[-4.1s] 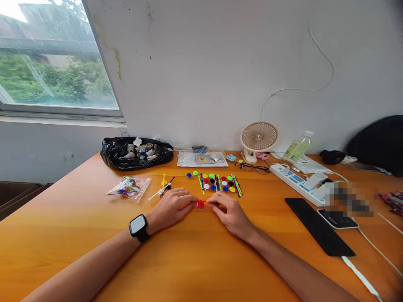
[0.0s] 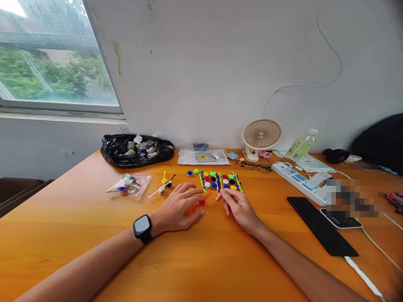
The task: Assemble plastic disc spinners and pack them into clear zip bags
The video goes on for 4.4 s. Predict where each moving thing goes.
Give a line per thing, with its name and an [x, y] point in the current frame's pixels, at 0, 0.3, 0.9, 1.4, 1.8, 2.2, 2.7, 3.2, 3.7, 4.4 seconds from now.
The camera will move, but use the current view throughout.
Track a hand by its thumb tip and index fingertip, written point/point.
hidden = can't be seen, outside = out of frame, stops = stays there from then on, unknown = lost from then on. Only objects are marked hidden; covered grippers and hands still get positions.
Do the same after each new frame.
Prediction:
red disc spinner: [201, 203] [201, 203] [201, 203] [201, 203] [201, 203] [201, 203] [189, 196] [175, 188] stops
green arrow stick: [202, 181] [202, 181] [202, 181] [202, 181] [202, 181] [202, 181] [202, 181] [198, 199] [202, 205] hidden
left hand: [203, 213]/[207, 203] [203, 213]/[207, 203] [204, 213]/[208, 201] [204, 214]/[208, 202] [204, 213]/[208, 202] [203, 213]/[209, 202] [192, 198]/[194, 198] [192, 199]/[202, 190] [196, 203]/[204, 204] [188, 172]/[192, 173]
right hand: [220, 190]/[217, 201] [220, 190]/[217, 201] [220, 190]/[217, 201] [220, 191]/[216, 202] [219, 191]/[217, 203] [219, 191]/[216, 203] [211, 200]/[207, 199] [206, 215]/[199, 209] [208, 213]/[203, 209] [209, 208]/[207, 209]

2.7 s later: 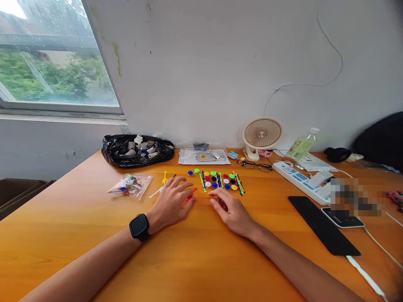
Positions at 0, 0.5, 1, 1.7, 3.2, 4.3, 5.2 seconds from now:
red disc spinner: [190, 196] [175, 188] stops
green arrow stick: [203, 181] [199, 199] [203, 205] hidden hidden [202, 206] [207, 206]
green plastic disc: [197, 170] [197, 170] [197, 170] [197, 170] [196, 171] [206, 206] [206, 208]
left hand: [193, 198]/[195, 198] [193, 198]/[203, 190] [197, 203]/[205, 204] [188, 172]/[193, 173] [188, 173]/[192, 174] [191, 205]/[200, 210] [201, 209]/[209, 209]
right hand: [212, 200]/[208, 199] [206, 215]/[200, 209] [209, 213]/[204, 208] [210, 208]/[208, 209] [210, 210]/[210, 215] [208, 209]/[205, 206] [211, 203]/[211, 204]

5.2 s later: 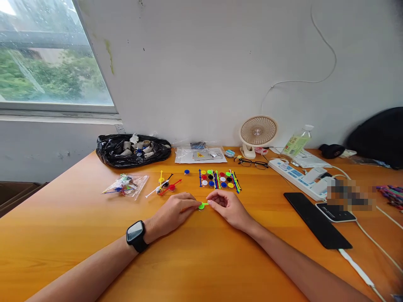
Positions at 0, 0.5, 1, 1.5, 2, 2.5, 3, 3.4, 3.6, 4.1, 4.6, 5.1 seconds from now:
blue arrow stick: [200, 178] [200, 178] [200, 178] [200, 178] [200, 178] [200, 178] [201, 180] [201, 180] [200, 180] [198, 179] [191, 169] [194, 162]
left hand: [197, 207]/[205, 207] [199, 213]/[201, 211] [196, 207]/[202, 193] [185, 193]/[190, 184] [188, 195]/[193, 186] [187, 193]/[191, 185] [186, 193]/[190, 185] [186, 192]/[190, 186] [185, 192]/[190, 186] [186, 193]/[190, 186] [185, 193]/[190, 186] [189, 197]/[193, 189]
right hand: [207, 201]/[207, 202] [207, 203]/[206, 204] [214, 190]/[210, 193] [218, 186]/[215, 195] [218, 187]/[216, 195] [202, 175]/[202, 176] [202, 176]/[200, 175] [201, 179]/[198, 174] [202, 178]/[199, 174] [201, 174]/[198, 174] [195, 166]/[193, 166] [198, 160]/[196, 162]

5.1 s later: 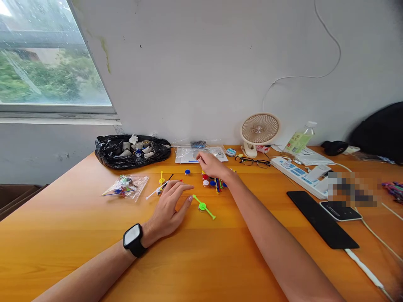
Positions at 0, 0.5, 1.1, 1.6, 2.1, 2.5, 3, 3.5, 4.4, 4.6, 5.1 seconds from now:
green arrow stick: [203, 206] [203, 206] [205, 209] [180, 179] [179, 185] stops
green plastic disc: [202, 206] [203, 206] [203, 209] [190, 197] [179, 187] stops
blue arrow stick: [195, 162] [194, 169] [199, 179] [213, 200] [202, 196] [202, 201] stops
blue plastic disc: [188, 172] [189, 171] [193, 184] [204, 203] stops
left hand: [190, 198]/[195, 190] [200, 213]/[208, 203] [202, 221]/[212, 207] [179, 195]/[189, 193] [197, 208]/[201, 192] [194, 201]/[198, 202] [194, 203]/[198, 205] [198, 212]/[204, 209] [181, 188]/[177, 175] [181, 188]/[176, 175] [179, 186]/[182, 175]
right hand: [199, 160]/[196, 161] [198, 167]/[194, 169] [206, 179]/[202, 182] [218, 198]/[214, 202] [210, 197]/[210, 199] [208, 203]/[203, 206] [211, 204]/[204, 208] [208, 205]/[203, 209] [220, 181]/[215, 187] [220, 182]/[214, 188] [218, 185]/[214, 192]

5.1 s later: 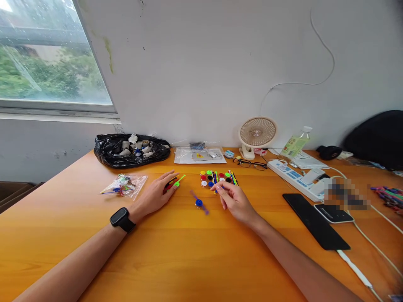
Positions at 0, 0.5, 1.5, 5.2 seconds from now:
red disc spinner: [170, 185] hidden hidden [183, 209]
green arrow stick: [178, 183] [179, 184] [190, 196] [192, 208]
green plastic disc: [177, 184] [178, 185] [188, 198] [192, 208]
left hand: [178, 185]/[181, 175] [179, 187]/[184, 178] [188, 200]/[198, 194] [197, 136]/[189, 147]
right hand: [216, 186]/[212, 193] [212, 190]/[211, 196] [207, 205]/[206, 201] [229, 219]/[209, 197]

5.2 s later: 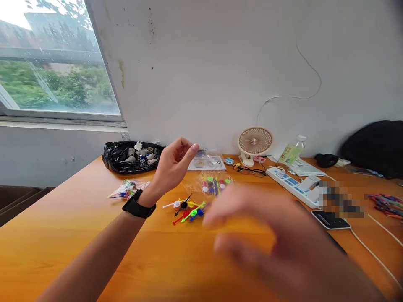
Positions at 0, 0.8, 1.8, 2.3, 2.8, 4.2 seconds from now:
black disc spinner: [184, 205] [184, 205] [184, 205] [184, 205] [184, 205] [189, 171]
clear zip bag: [205, 170] [196, 160] [194, 176] [194, 179] [190, 175] [189, 170]
left hand: [199, 147]/[192, 156] [163, 143]/[178, 162] [191, 183]/[205, 175] [197, 194]/[210, 174] [183, 188]/[185, 176] [188, 186]/[189, 176]
right hand: [223, 213]/[209, 198] [208, 161]/[210, 159] [199, 193]/[191, 184] [202, 198]/[193, 195] [205, 184]/[200, 185] [196, 169]/[198, 168]

